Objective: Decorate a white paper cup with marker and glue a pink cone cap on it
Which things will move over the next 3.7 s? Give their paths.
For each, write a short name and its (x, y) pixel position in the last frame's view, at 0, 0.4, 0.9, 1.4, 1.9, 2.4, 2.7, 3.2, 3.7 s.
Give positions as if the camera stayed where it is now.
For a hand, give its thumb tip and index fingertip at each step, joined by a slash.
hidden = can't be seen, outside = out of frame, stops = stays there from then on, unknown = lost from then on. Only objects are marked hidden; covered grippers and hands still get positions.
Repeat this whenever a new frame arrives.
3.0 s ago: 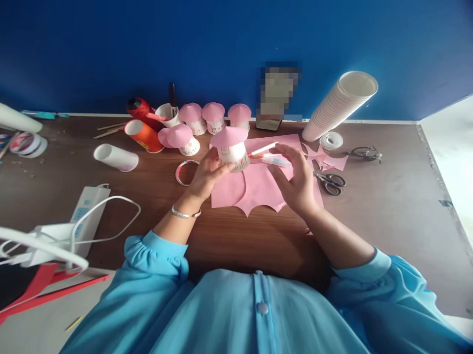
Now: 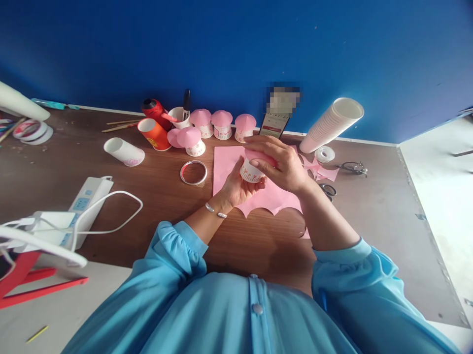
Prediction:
white paper cup with pink cone cap: (253, 166) (252, 158) (256, 160) (260, 160) (261, 162) (260, 165) (261, 165) (262, 172) (261, 174)
left hand: (244, 157)/(258, 161) (243, 158)/(263, 156) (245, 153)/(268, 157) (234, 130)/(244, 128) (260, 142)/(267, 141) (257, 141)/(273, 138) (257, 140)/(272, 137) (272, 158)/(283, 143) (268, 159)/(279, 152)
right hand: (249, 161)/(239, 146) (291, 139)/(285, 126) (247, 183)/(257, 156) (254, 182)/(265, 151) (251, 185)/(262, 151) (251, 186)/(259, 154) (257, 184)/(255, 159) (253, 189)/(253, 162) (251, 191)/(251, 163)

